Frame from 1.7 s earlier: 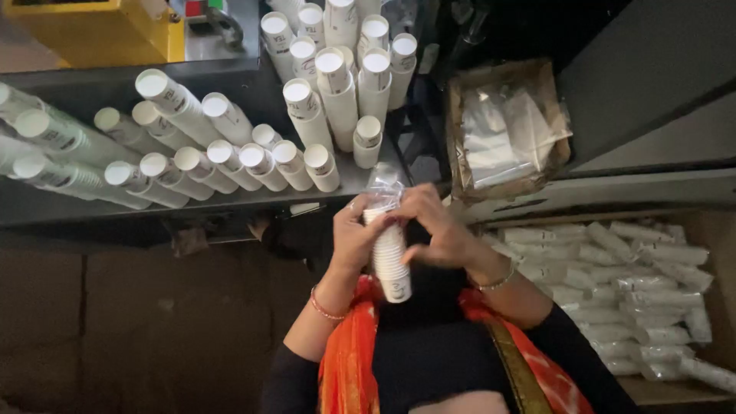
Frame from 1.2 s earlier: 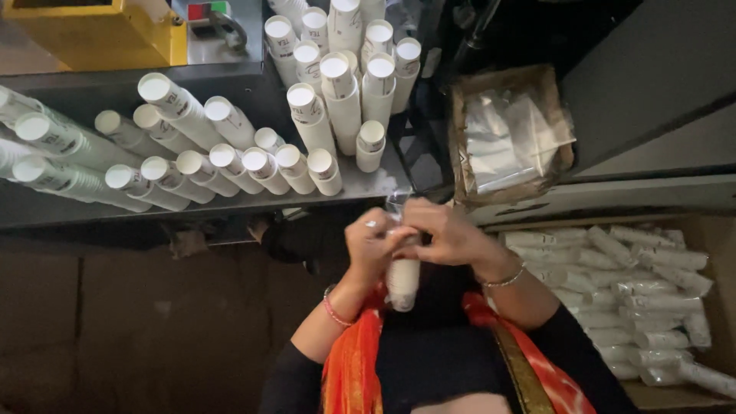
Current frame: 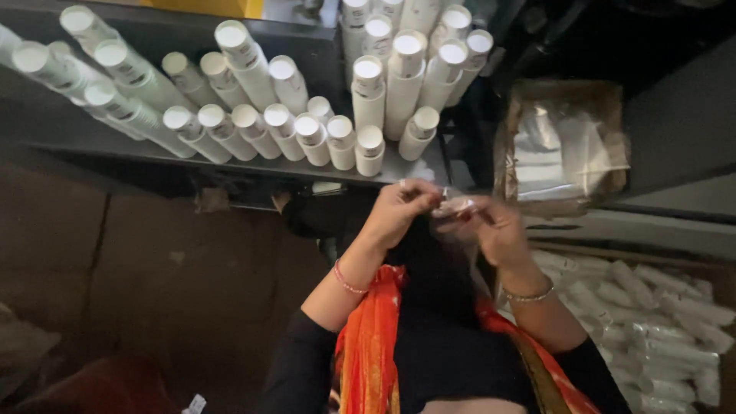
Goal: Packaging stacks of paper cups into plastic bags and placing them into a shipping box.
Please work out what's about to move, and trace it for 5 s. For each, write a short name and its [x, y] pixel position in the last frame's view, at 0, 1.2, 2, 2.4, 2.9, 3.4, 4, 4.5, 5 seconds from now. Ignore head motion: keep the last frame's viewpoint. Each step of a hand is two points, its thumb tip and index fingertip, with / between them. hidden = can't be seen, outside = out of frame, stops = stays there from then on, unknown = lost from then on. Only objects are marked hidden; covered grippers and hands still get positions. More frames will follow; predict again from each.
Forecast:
short stack of paper cups: [419, 133] [419, 133] [410, 174] [422, 236] [433, 250] hidden hidden hidden hidden
clear plastic bag: [458, 224] [463, 254] [470, 148] [423, 231] [443, 246] hidden hidden hidden hidden
clear plastic bag: hidden hidden hidden hidden hidden [504, 92] [430, 202] [416, 240] [420, 232]
stack of white paper cups: [442, 75] [442, 75] [442, 75] [442, 75] [442, 75] [442, 75] [442, 75] [465, 104] [449, 153]
left hand: [434, 197]/[438, 191] [437, 225]/[436, 228] [395, 186]/[397, 183] [406, 173]/[409, 167] [437, 227]/[436, 217] [403, 198]/[404, 197] [426, 178]/[428, 182] [416, 206]/[412, 209] [428, 179]/[416, 190]
right hand: [468, 212]/[459, 209] [466, 223]/[463, 229] [419, 152]/[413, 149] [414, 196]/[411, 191] [454, 252]/[453, 240] [491, 123]/[484, 116] [454, 205]/[449, 200] [459, 110]/[489, 67] [449, 168]/[472, 133]

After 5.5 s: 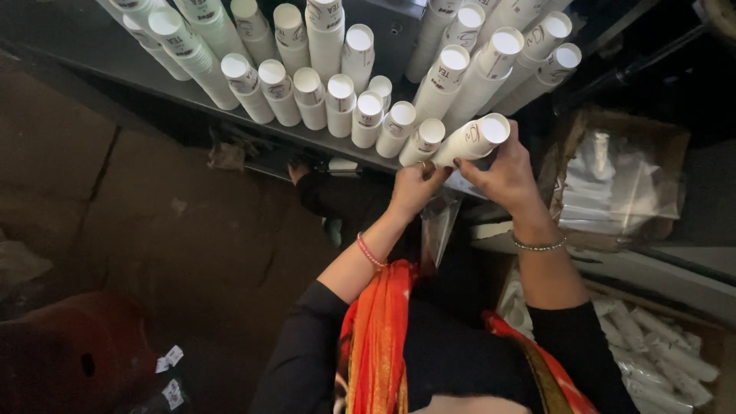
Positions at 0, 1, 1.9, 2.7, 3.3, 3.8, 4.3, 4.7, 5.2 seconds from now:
clear plastic bag: [438, 225] [437, 230] [434, 227] [453, 234] [460, 251] [479, 253] [464, 242] [490, 185] [448, 248]
stack of white paper cups: [467, 141] [468, 159] stops
stack of white paper cups: [484, 76] [513, 62] [488, 164] [486, 166] [490, 171] [490, 171] [490, 171] [450, 176] [471, 257]
left hand: [449, 169]/[438, 179] [443, 193]/[431, 198] [436, 181]/[429, 180] [466, 186]/[455, 195] [467, 228]/[463, 227] [462, 213]/[475, 199] [461, 242]/[454, 239] [425, 179]/[428, 174] [440, 172]/[442, 165]
right hand: [457, 161]/[486, 125] [483, 78]/[527, 29] [460, 192]/[467, 172] [475, 180]/[492, 148] [553, 69]/[583, 40] [490, 241]/[488, 237] [451, 209]/[456, 214] [449, 151]/[449, 153] [450, 211]/[438, 204]

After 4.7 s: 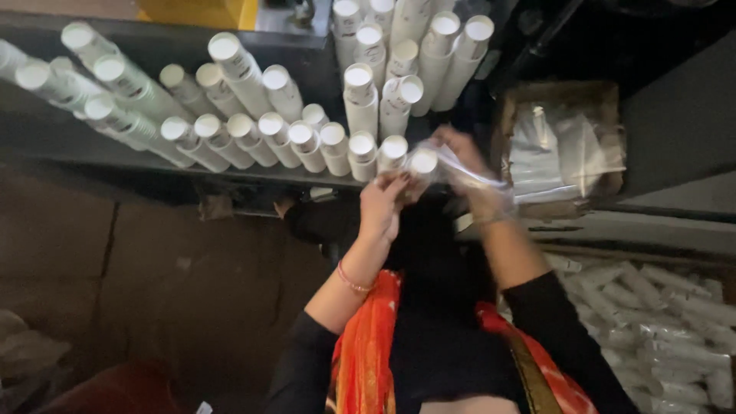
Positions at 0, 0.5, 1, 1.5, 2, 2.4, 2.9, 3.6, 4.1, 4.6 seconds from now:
clear plastic bag: [469, 178] [430, 242] [419, 242] [417, 239] [422, 235] [426, 231] [429, 226] [431, 219] [432, 216] [428, 213]
stack of white paper cups: [419, 170] [438, 245] [422, 243] [420, 237] [430, 231] [435, 227] [439, 221] [441, 213] [444, 210] [440, 207]
left hand: [405, 177]/[407, 172] [416, 169]/[417, 162] [433, 221]/[441, 181] [424, 211]/[435, 179] [429, 206]/[439, 171] [431, 203]/[439, 169] [435, 199]/[441, 163] [437, 189]/[441, 155] [436, 185]/[440, 150] [431, 182]/[434, 148]
right hand: [427, 148]/[427, 150] [428, 206]/[415, 200] [458, 207]/[449, 208] [451, 202]/[449, 192] [451, 210]/[453, 188] [453, 213]/[457, 184] [453, 218]/[458, 178] [452, 225]/[460, 173] [451, 231]/[458, 182] [448, 234]/[451, 193]

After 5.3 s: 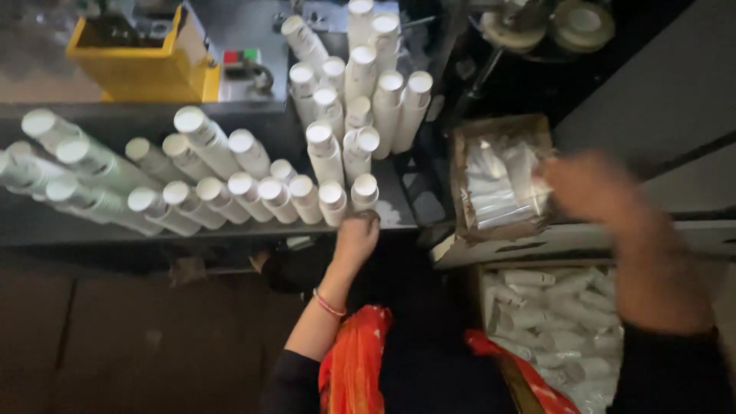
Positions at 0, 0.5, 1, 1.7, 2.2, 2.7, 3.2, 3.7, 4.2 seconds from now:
stack of white paper cups: [365, 193] [427, 181] stops
long stack of paper cups: hidden hidden hidden [461, 192] [442, 200] [439, 196] [473, 188] [437, 209] [417, 199]
left hand: [374, 218]/[375, 218] [374, 224]/[372, 221] [372, 197]/[384, 193] [429, 244]/[416, 220] [405, 228]/[399, 214] [395, 232]/[409, 214] [397, 233]/[411, 218] [398, 238]/[410, 223] [396, 241]/[411, 226]

